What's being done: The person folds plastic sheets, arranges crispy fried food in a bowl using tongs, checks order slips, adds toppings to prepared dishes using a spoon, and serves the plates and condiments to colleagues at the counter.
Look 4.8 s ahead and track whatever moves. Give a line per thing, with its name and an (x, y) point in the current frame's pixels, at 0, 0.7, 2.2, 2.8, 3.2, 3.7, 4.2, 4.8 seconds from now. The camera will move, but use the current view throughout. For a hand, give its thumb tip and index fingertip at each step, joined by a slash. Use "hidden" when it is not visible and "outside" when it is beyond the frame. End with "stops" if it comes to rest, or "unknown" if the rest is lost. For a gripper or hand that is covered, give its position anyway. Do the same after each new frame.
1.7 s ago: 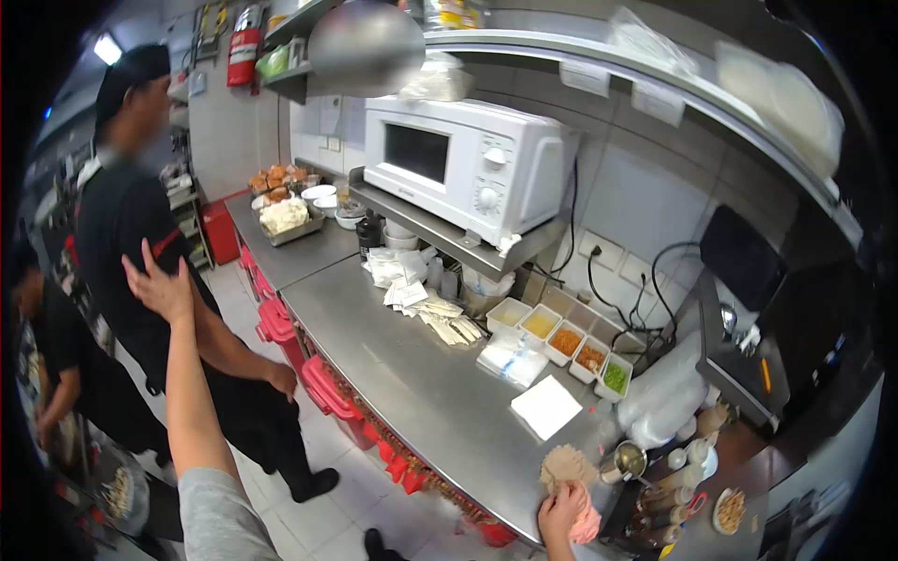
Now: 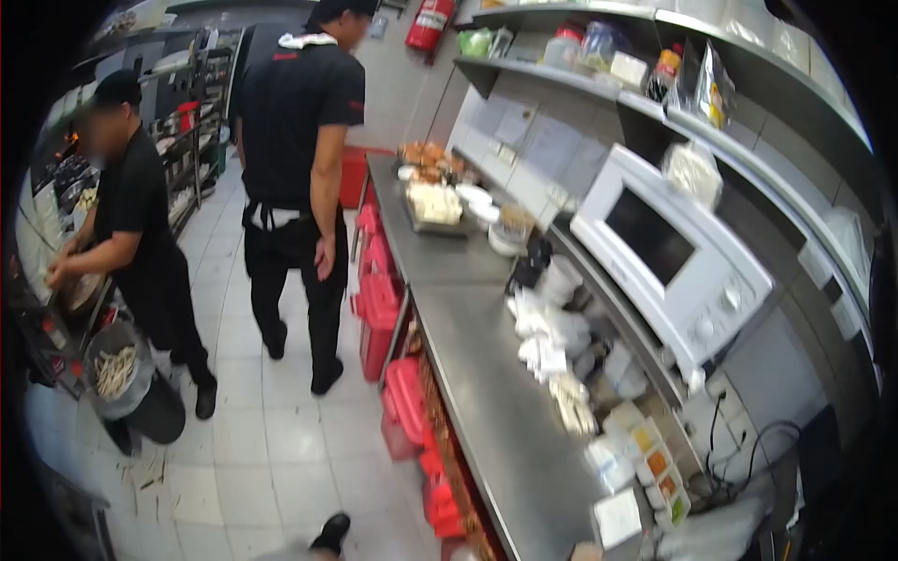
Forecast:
beige cleaning cloth: (585, 553) outside outside outside outside outside outside outside
left hand: (349, 544)/(352, 539) outside outside outside outside outside outside outside

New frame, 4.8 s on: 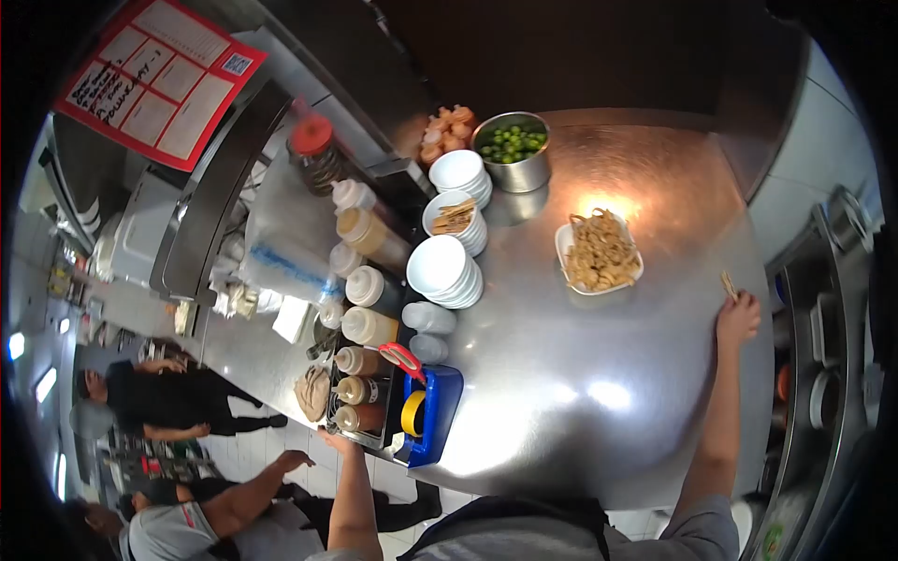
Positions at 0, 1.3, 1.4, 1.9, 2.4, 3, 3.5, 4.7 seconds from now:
white bowl of crispy fried food: (599, 252) (600, 253) (597, 255) (598, 227) stops
left hand: (334, 412)/(318, 417) (331, 419)/(315, 425) (332, 419)/(317, 425) (336, 418)/(316, 423) (349, 423)/(326, 428) (347, 426)/(327, 432) (346, 428)/(327, 434) (348, 433)/(332, 432)
right hand: (732, 297)/(745, 292) (641, 271)/(623, 258) (632, 267)/(610, 254) (616, 284)/(614, 281) (567, 304)/(573, 294) (534, 327)/(534, 313) (531, 330)/(532, 320) (523, 327)/(533, 300)

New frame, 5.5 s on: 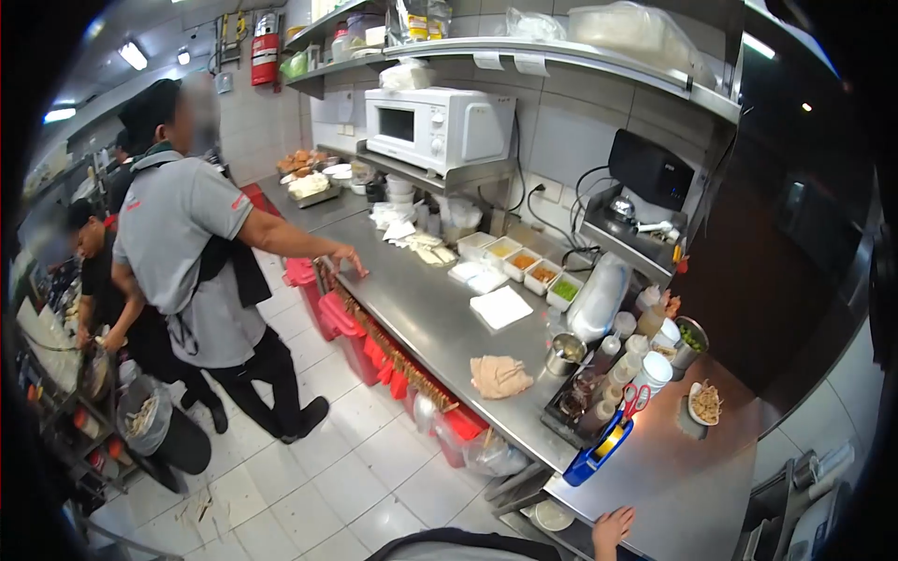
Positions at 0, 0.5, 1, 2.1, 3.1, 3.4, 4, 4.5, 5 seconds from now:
beige cleaning cloth: (500, 376) (494, 372) (491, 376) hidden (497, 357) (499, 357) (498, 354) (497, 353) (500, 361)
white paper order slip: (530, 65) (530, 65) (530, 65) (583, 74) (585, 73) (585, 73) (585, 78) (599, 82) (604, 77)
white paper order slip: (487, 60) (487, 60) (487, 60) (487, 60) (552, 65) stops
left hand: (333, 551)/(330, 551) (435, 455)/(433, 448) (471, 303)/(467, 308) (560, 57)/(567, 75) (536, 58)/(547, 67) (564, 79)/(567, 78) (558, 66)/(577, 73) (583, 68)/(588, 73) (587, 130)/(592, 126)
right hand: (606, 516)/(624, 508) (494, 387)/(497, 377) (487, 363)/(493, 359) (495, 361)/(503, 359) stops

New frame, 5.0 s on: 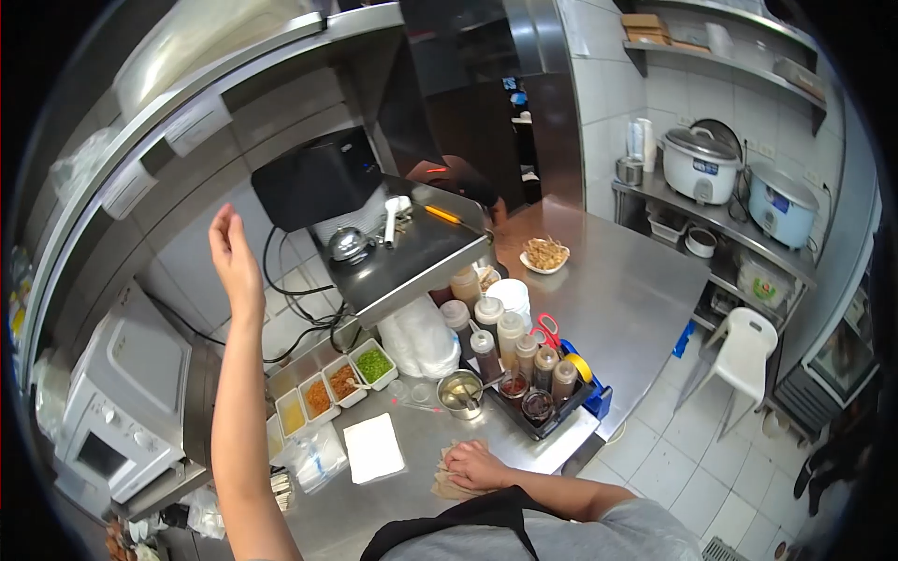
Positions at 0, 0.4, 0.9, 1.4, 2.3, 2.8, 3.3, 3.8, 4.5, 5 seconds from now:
left hand: (233, 215)/(231, 204) (335, 257)/(352, 238) (352, 301)/(348, 271) (353, 301)/(328, 264) (356, 305)/(328, 260) (357, 306)/(331, 260) (357, 302)/(330, 262) (362, 296)/(332, 263) (354, 296)/(314, 276) (329, 323)/(294, 307)
right hand: (453, 479)/(453, 471) (453, 479)/(453, 470) (450, 480)/(450, 472) (448, 481)/(448, 473) (450, 479)/(451, 472) (452, 480)/(451, 472) (456, 475)/(448, 461) (606, 279)/(595, 277) (534, 251)/(531, 251) (500, 237)/(499, 221)

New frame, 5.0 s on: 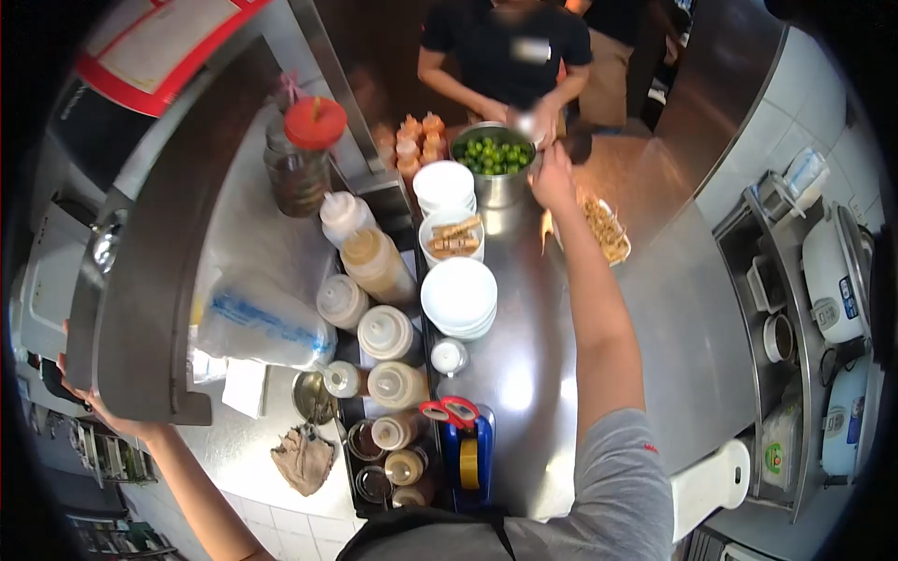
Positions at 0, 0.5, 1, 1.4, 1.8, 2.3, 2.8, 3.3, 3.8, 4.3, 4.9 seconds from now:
small white sauce dish: hidden hidden (512, 228) (512, 248) (564, 309) (564, 335) stops
squeeze bottle of orange-brown sauce: (411, 498) (411, 498) (411, 498) (411, 498) (411, 498) (411, 498) (411, 498) (411, 498) (407, 507) (456, 538) (558, 521)
left hand: (97, 376)/(70, 358) (96, 375)/(74, 355) (96, 376)/(72, 343) (96, 380)/(68, 343) (98, 372)/(68, 342) (97, 377)/(65, 357) (91, 392)/(61, 373) stops
right hand: (536, 170)/(550, 144) (545, 191)/(541, 189) (532, 228)/(537, 202) (508, 277)/(509, 251) (549, 343)/(561, 317) (371, 513)/(405, 486) (377, 483)/(427, 462) (376, 505)/(426, 484) (383, 503)/(415, 513) outside (562, 547)/(623, 536)

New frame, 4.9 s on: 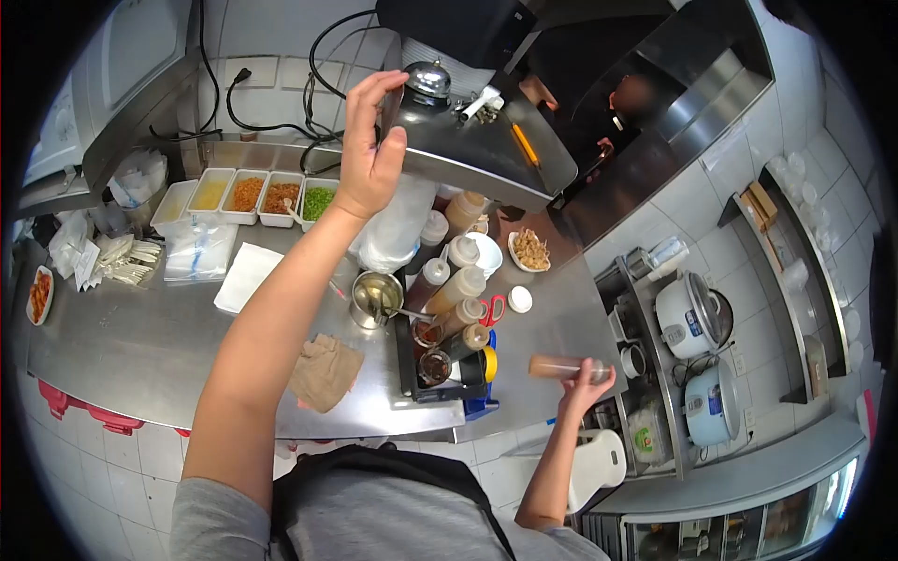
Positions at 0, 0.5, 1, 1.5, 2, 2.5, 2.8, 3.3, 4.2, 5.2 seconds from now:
squeeze bottle of orange-brown sauce: (567, 369) (542, 354) (540, 320) (550, 313) (552, 316) (542, 337) (551, 349) (473, 371) (453, 375) (453, 375)
right hand: (587, 361)/(606, 362) (537, 345)/(568, 343) (539, 330)/(545, 320) (552, 317)/(551, 312) (553, 314)/(552, 312) (537, 334)/(545, 325) (540, 351)/(553, 330) (465, 370)/(489, 350) (712, 453)/(713, 453) (652, 412)/(644, 401)

